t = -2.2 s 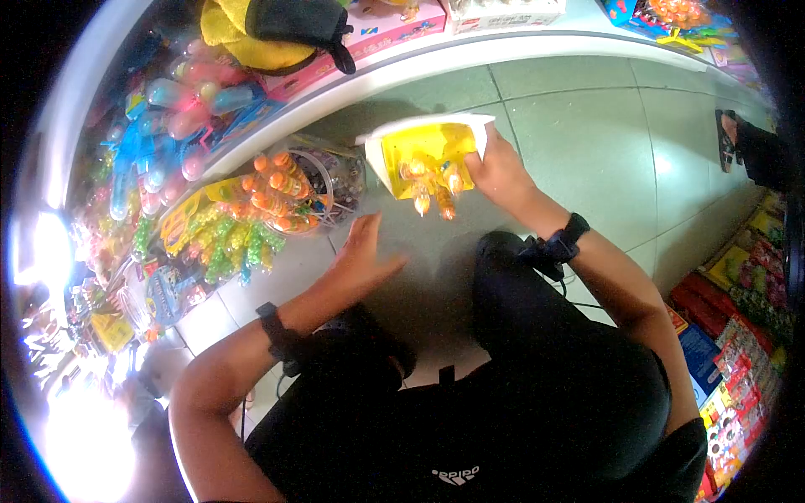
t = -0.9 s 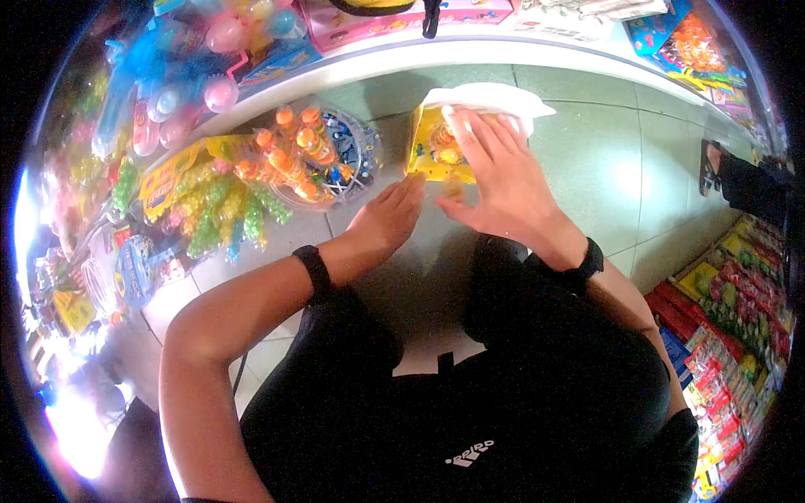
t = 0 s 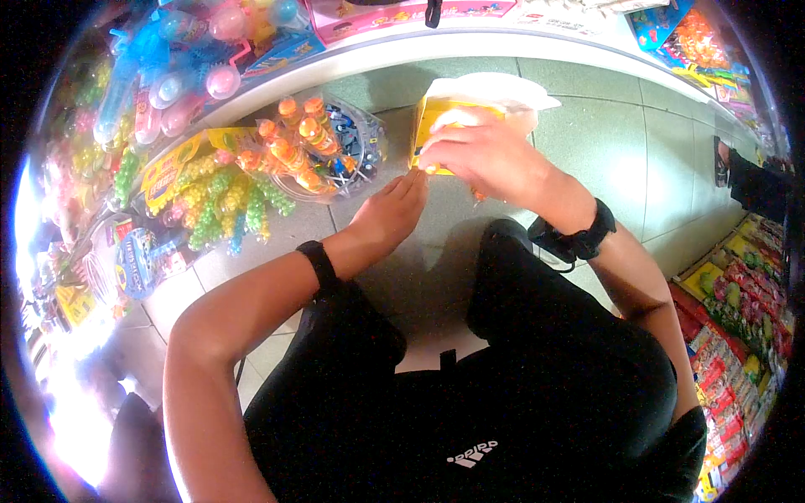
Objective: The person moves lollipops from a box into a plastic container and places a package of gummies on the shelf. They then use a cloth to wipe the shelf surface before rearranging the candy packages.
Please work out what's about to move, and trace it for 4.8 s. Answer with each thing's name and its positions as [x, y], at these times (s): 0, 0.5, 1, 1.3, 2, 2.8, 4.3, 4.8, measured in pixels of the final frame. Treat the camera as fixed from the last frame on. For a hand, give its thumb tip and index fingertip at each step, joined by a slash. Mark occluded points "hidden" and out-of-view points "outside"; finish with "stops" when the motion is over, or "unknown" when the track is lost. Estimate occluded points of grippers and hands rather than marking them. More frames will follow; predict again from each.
wrapped orange burger lollipop: hidden hidden hidden [467, 138] [347, 114] [514, 123] [458, 108] hidden
left hand: [405, 209]/[424, 180] [407, 210]/[427, 180] [405, 206]/[427, 177] [406, 205]/[426, 177] [411, 205]/[421, 181] [407, 199]/[422, 165] stops
right hand: [451, 162]/[431, 157] [414, 164]/[416, 145] [488, 153]/[470, 104] [477, 144]/[471, 121] [378, 111]/[356, 71] [529, 129]/[530, 120] [472, 108]/[470, 102] [462, 94]/[459, 79]

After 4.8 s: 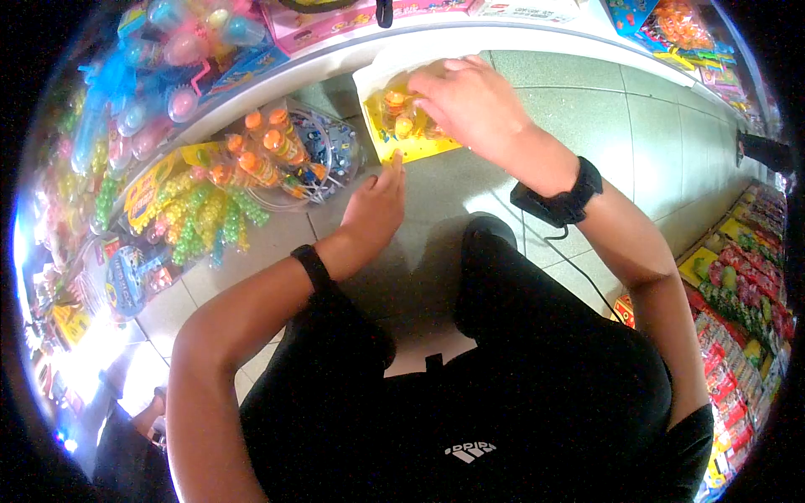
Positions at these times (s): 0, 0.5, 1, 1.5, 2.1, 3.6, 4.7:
left hand: [385, 201]/[397, 165] [387, 199]/[397, 166] [386, 199]/[396, 167] [384, 200]/[396, 165] [383, 198]/[396, 165] [383, 203]/[396, 167] [386, 204]/[388, 181]
right hand: [427, 92]/[423, 77] [453, 158]/[451, 140] [433, 78]/[431, 68] [452, 156]/[448, 130] [442, 102]/[440, 95] [408, 118]/[401, 97] [278, 152]/[256, 128]

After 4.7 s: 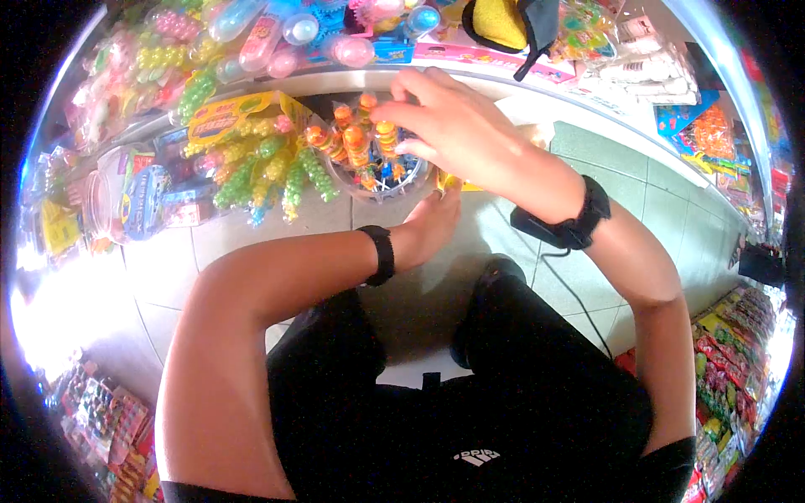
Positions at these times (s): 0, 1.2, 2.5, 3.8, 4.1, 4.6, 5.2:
wrapped orange burger lollipop: [387, 141] [483, 162] hidden hidden hidden hidden hidden
wrapped orange burger lollipop: [388, 121] [388, 121] [402, 131] [511, 172] [502, 173] hidden hidden
wrapped orange burger lollipop: [358, 148] [358, 148] [358, 148] [358, 148] [358, 148] [398, 131] [568, 143]
right hand: [401, 139]/[393, 110] [494, 170]/[494, 156] [412, 132]/[412, 107] [518, 175]/[512, 165] [506, 180]/[497, 152] [399, 130]/[408, 101] [604, 129]/[595, 105]

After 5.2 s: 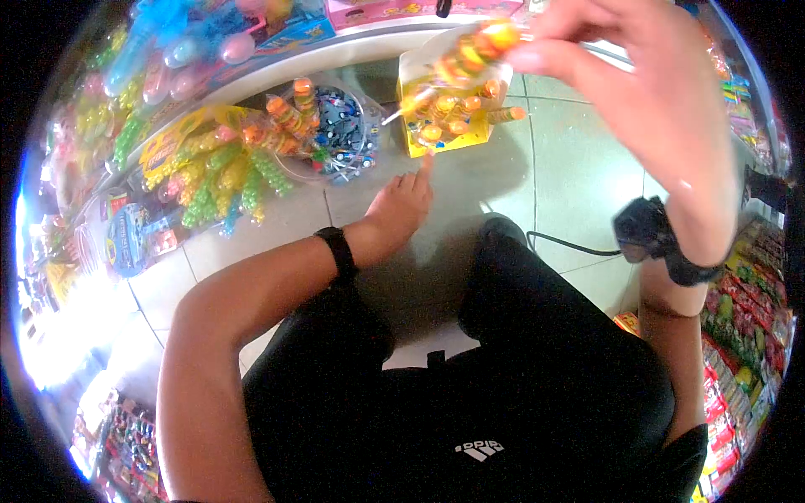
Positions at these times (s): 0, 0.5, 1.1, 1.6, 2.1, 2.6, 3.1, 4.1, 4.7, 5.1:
wrapped orange burger lollipop: [473, 55] [516, 108] [491, 112] [482, 113] hidden hidden hidden hidden hidden hidden
wrapped orange burger lollipop: [307, 102] [307, 102] [307, 102] [307, 102] [307, 102] [328, 127] [549, 91] [499, 112] stops
right hand: [538, 31]/[517, 6] [525, 98]/[514, 89] [502, 104]/[492, 96] [495, 113]/[484, 106] [442, 61]/[432, 58] [324, 114]/[326, 97] [591, 91]/[586, 51] [515, 118]/[517, 109] [514, 112]/[521, 105] unknown

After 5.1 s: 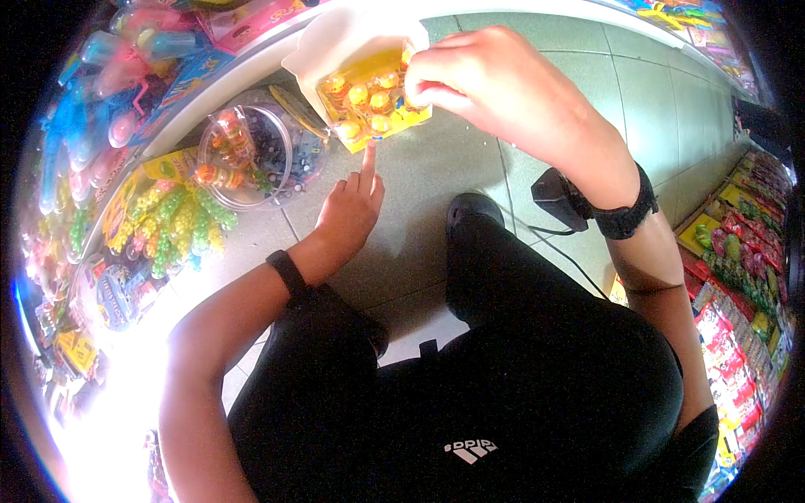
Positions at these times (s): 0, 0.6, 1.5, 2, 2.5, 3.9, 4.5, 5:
wrapped orange burger lollipop: [414, 86] [414, 92] [420, 100] [423, 95] [477, 141] [482, 157] stops
left hand: [365, 197]/[369, 174] [359, 199]/[371, 173] [360, 199]/[372, 172] [362, 199]/[372, 172] [358, 199]/[371, 173] [375, 202]/[387, 177] [394, 175]/[405, 150] [394, 174]/[405, 148]

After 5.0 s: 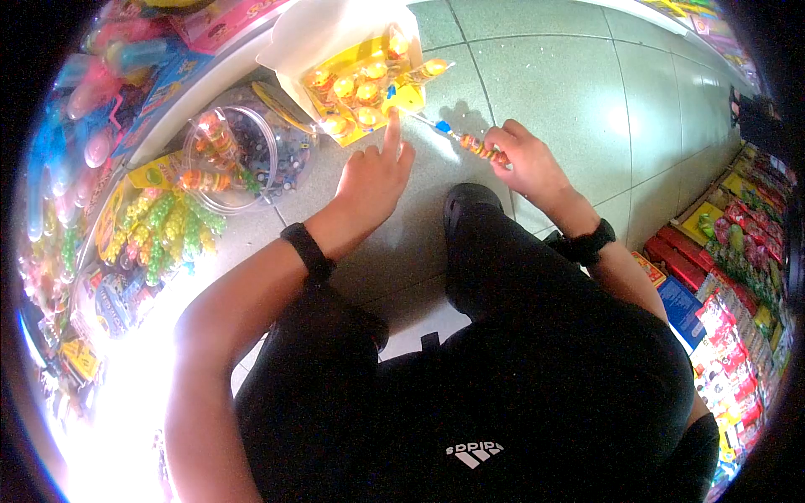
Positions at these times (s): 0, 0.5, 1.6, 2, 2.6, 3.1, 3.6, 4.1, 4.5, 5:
wrapped orange burger lollipop: [481, 148] [484, 141] [464, 140] [468, 151] [453, 87] [445, 76] [416, 94] [414, 95] [403, 103] hidden
left hand: [387, 167]/[398, 140] [388, 170]/[396, 146] [382, 172]/[386, 155] stops
right hand: [497, 153]/[492, 143] [505, 149]/[497, 137] [513, 126]/[511, 116] [479, 151]/[481, 134] [471, 93]/[470, 79] [462, 74]/[444, 49] [442, 84]/[415, 71] [443, 87]/[424, 76] [417, 96]/[410, 92] [262, 100]/[226, 76]

